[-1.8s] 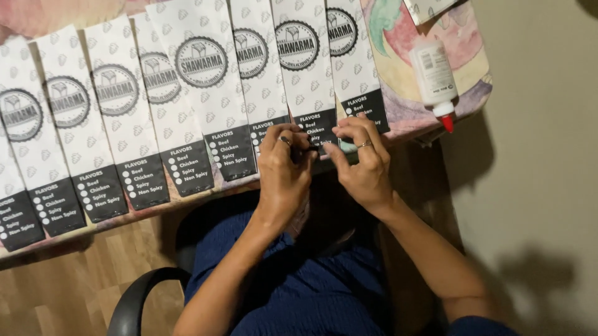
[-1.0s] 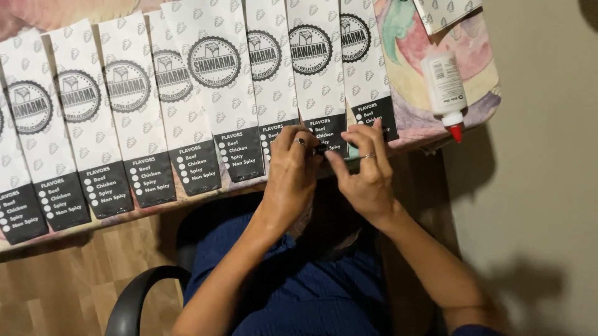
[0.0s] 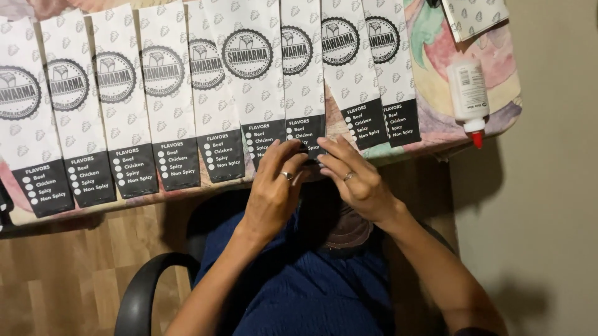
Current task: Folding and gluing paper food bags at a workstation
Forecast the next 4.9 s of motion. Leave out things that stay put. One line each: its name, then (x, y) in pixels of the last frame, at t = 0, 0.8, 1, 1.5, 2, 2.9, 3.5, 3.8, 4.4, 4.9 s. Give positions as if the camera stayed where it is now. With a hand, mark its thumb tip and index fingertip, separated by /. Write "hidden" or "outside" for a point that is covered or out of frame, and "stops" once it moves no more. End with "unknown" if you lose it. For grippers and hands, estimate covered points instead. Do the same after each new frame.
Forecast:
white and black shawarma paper bag: (253, 82) (253, 82) (253, 82) (253, 82) (253, 82) (253, 83) (266, 85) stops
left hand: (307, 163)/(305, 154) (310, 158)/(303, 161) (309, 157)/(300, 160) (303, 158)/(298, 153) (307, 158)/(304, 147) (260, 173)/(257, 156) (272, 168)/(273, 162) (272, 167)/(271, 166) (278, 162)/(268, 166) (272, 160)/(269, 156)
right hand: (318, 166)/(316, 155) (327, 154)/(330, 157) (325, 152)/(334, 157) (326, 150)/(328, 142) (326, 147)/(327, 138) (324, 150)/(318, 137) (294, 170)/(293, 164) (294, 168)/(295, 166) (294, 159)/(303, 163) (295, 155)/(297, 148)

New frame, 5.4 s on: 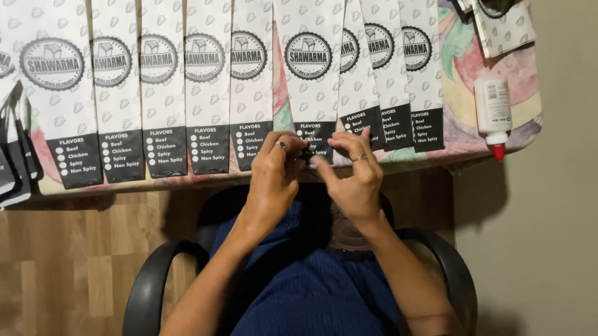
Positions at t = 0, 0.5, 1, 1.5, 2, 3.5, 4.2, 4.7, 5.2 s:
white and black shawarma paper bag: (310, 83) (310, 82) (311, 82) (317, 80) (326, 78) stops
white and black shawarma paper bag: (250, 83) (250, 83) (250, 83) (252, 84) (275, 83) (276, 86) (275, 86) (274, 86) (290, 86)
white and black shawarma paper bag: (206, 87) (206, 87) (206, 87) (206, 87) (206, 87) (206, 87) (206, 87) (206, 87) (228, 86)
left hand: (302, 160)/(304, 148) (313, 158)/(303, 147) (301, 158)/(306, 143) (296, 158)/(277, 129) (300, 174)/(289, 142) (269, 162)/(265, 154) (267, 156)/(260, 149) (261, 155)/(258, 145) (277, 156)/(254, 132)
right hand: (318, 153)/(330, 145) (327, 152)/(331, 144) (329, 153)/(333, 142) (326, 157)/(321, 141) (321, 162)/(317, 147) (292, 156)/(295, 149) (282, 159)/(293, 146) (290, 159)/(289, 148) (303, 160)/(290, 148)

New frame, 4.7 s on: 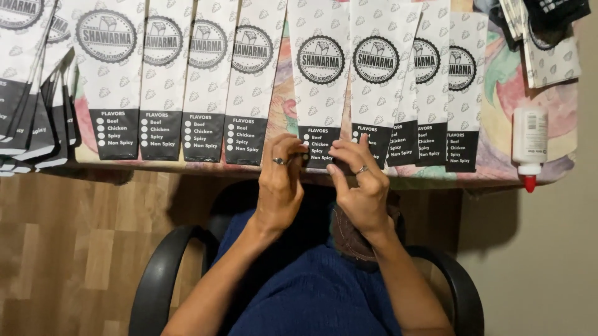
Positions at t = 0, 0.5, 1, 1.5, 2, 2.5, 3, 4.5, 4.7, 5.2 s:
white and black shawarma paper bag: (320, 89) (336, 90) (342, 93) (342, 93) (342, 93) (342, 93) (342, 93) hidden hidden hidden
white and black shawarma paper bag: (249, 79) (272, 83) (300, 86) (301, 88) (297, 87) (294, 89) (292, 87) (321, 92) (314, 93) (314, 93)
white and black shawarma paper bag: (206, 75) (206, 75) (206, 75) (206, 75) (206, 75) (206, 75) (206, 75) (273, 83) stops
left hand: (299, 154)/(300, 144) (315, 158)/(296, 131) (281, 172)/(280, 144) (283, 170)/(285, 163) (285, 162)/(282, 165) (285, 165)/(285, 147) (285, 157)/(263, 137) (315, 163)/(295, 129) (282, 176)/(268, 140) (258, 168)/(257, 160)
right hand: (326, 162)/(329, 152) (340, 166)/(329, 152) (305, 171)/(303, 162) (303, 171)/(303, 164) (307, 163)/(309, 166) (298, 159)/(307, 155) (307, 159)/(306, 153) (339, 164)/(326, 148) (333, 164)/(322, 150) (274, 171)/(274, 164)

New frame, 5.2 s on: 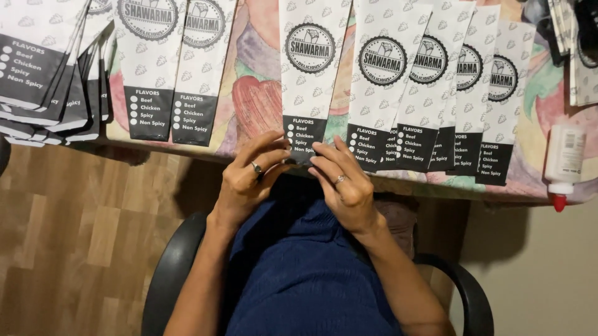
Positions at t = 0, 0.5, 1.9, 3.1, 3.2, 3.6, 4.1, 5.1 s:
white and black shawarma paper bag: (307, 79) (308, 81) (305, 83) (322, 87) (338, 88) (391, 93) (385, 93) (385, 93)
white and black shawarma paper bag: (199, 58) (199, 58) (199, 58) (211, 62) (229, 65) (296, 74) stops
left hand: (290, 161)/(292, 153) (288, 158)/(289, 158) (279, 149)/(267, 135) (268, 125)/(245, 99) (291, 131)/(271, 103) (314, 148)/(301, 112) (278, 159)/(278, 144) (280, 149)/(271, 153)
right hand: (306, 166)/(308, 159) (307, 164)/(310, 163) (308, 155)/(314, 150) (319, 157)/(314, 145) (328, 158)/(323, 145) (374, 153)/(365, 145) (291, 165)/(294, 153) (297, 153)/(306, 159)

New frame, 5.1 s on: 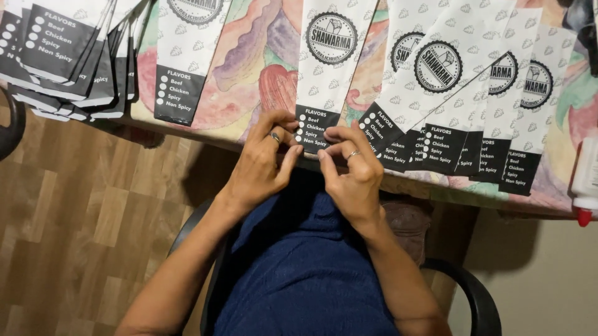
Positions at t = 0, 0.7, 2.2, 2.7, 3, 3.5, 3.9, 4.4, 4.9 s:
white and black shawarma paper bag: (324, 70) (322, 69) (344, 74) (387, 82) stops
white and black shawarma paper bag: (189, 34) (189, 34) (239, 42) (328, 71) (323, 72) (327, 71) (325, 70) (321, 71) (319, 72)
left hand: (301, 143)/(292, 145) (317, 145)/(296, 126) (285, 117)/(255, 85) (299, 164)/(291, 108) (280, 161)/(286, 127) (299, 150)/(301, 143) (299, 147)/(299, 144) (300, 141)/(291, 138) (299, 143)/(294, 125)
right hand: (318, 148)/(327, 154) (320, 148)/(324, 143) (337, 156)/(326, 136) (368, 159)/(359, 142) (290, 164)/(292, 144) (316, 160)/(322, 148) (320, 154)/(324, 153) (321, 147)/(328, 150) (321, 148)/(324, 135)

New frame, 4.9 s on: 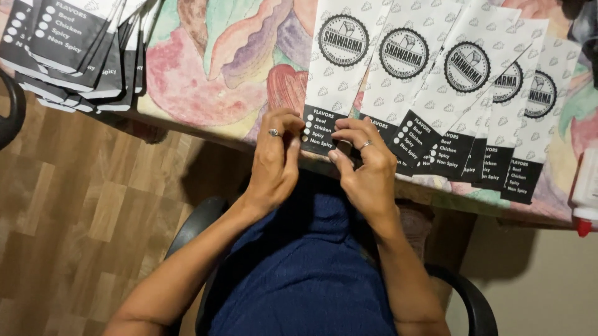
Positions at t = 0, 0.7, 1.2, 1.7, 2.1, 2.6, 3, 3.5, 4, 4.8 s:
white and black shawarma paper bag: (448, 91) (448, 91) (448, 91) (448, 91) (448, 91) (448, 91) (461, 94) (457, 76) (435, 95) hidden
white and black shawarma paper bag: (392, 84) (392, 84) (392, 84) (392, 84) (392, 84) (392, 84) (409, 78) (376, 83) hidden hidden
white and black shawarma paper bag: (334, 74) (338, 73) (336, 73) (335, 73) (340, 74) (338, 75) (391, 91) (394, 115) (376, 89) (417, 85)
left hand: (307, 144)/(303, 126) (301, 138)/(298, 117) (307, 142)/(293, 118) (319, 144)/(296, 115) (297, 139)/(304, 130) (310, 100)/(296, 71) (385, 118)/(370, 93) (370, 128)/(363, 84) (363, 107)/(348, 77) (387, 112)/(356, 74)
right hand: (328, 150)/(333, 136) (330, 151)/(336, 139) (324, 149)/(334, 140) (326, 152)/(332, 136) (332, 154)/(337, 136) (526, 141)/(568, 133) (446, 127)/(493, 114) (437, 133)/(492, 96) (457, 127)/(477, 112) (434, 116)/(465, 71)

